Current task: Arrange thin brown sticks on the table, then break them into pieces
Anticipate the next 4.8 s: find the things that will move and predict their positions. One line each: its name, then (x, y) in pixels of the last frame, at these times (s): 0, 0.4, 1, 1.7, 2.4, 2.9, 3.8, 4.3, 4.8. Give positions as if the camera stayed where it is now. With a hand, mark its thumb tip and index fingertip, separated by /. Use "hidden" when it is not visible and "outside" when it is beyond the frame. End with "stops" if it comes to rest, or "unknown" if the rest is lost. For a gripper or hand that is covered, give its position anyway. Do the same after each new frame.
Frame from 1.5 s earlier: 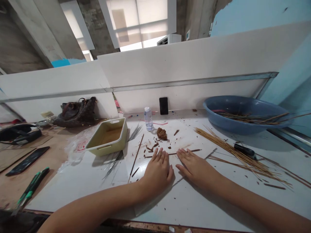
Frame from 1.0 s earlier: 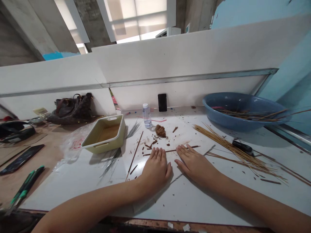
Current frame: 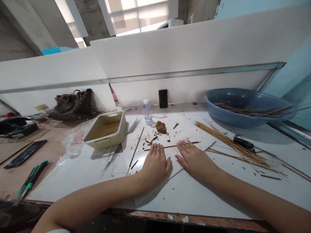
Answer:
thin brown paste-coated stick: (172, 146) (172, 147) (171, 146) (172, 147) (172, 149) (172, 149) (170, 140) (173, 146) (176, 148)
left hand: (169, 158)/(164, 145) (170, 158)/(162, 147) (169, 157)/(160, 144) (170, 160)/(161, 146) (171, 161)/(167, 151) (173, 163)/(175, 149) stops
right hand: (176, 157)/(175, 144) (177, 156)/(177, 145) (176, 156)/(177, 142) (178, 155)/(176, 145) (179, 152)/(175, 146) (179, 146)/(180, 149) (179, 141)/(180, 142) (180, 150)/(176, 138) (175, 167)/(175, 145)

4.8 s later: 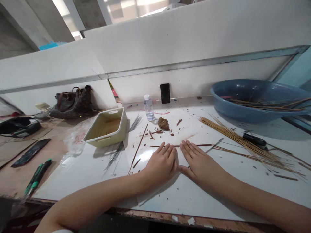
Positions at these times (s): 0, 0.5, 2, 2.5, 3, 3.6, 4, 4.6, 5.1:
left hand: (177, 161)/(177, 149) (175, 159)/(174, 146) (173, 157)/(170, 142) (173, 156)/(168, 142) (173, 156)/(168, 143) (173, 157)/(167, 144) (174, 157)/(168, 144) (173, 157)/(166, 143) (173, 156)/(166, 141)
right hand: (178, 165)/(178, 143) (179, 162)/(180, 142) (180, 154)/(180, 138) (181, 154)/(180, 137) (181, 157)/(180, 138) (179, 157)/(181, 140) (180, 152)/(181, 141) (179, 156)/(182, 140) (179, 155)/(182, 139)

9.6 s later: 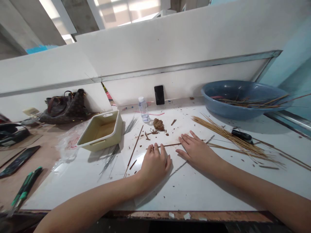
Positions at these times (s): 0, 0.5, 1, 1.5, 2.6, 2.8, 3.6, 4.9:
right hand: (176, 150)/(177, 138) (178, 146)/(181, 133) (175, 148)/(179, 135) (174, 150)/(172, 139) (174, 156)/(171, 146) (172, 157)/(171, 144) (171, 156)/(171, 142) (173, 156)/(172, 141)

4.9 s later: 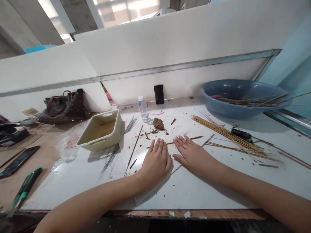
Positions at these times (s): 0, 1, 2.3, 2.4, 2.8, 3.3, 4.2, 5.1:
left hand: (171, 157)/(167, 143) (170, 156)/(167, 142) (168, 155)/(161, 141) (169, 156)/(163, 142) (168, 155)/(161, 141) (169, 156)/(162, 143) stops

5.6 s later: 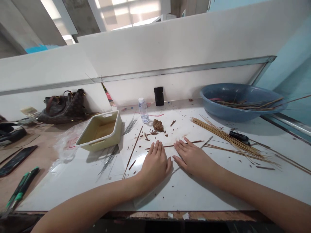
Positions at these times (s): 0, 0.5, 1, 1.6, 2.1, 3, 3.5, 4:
left hand: (170, 158)/(164, 145) (169, 158)/(163, 145) (169, 157)/(162, 145) (168, 157)/(161, 144) (169, 156)/(160, 144) (168, 159)/(160, 147) (168, 158)/(158, 146) (168, 158)/(158, 145)

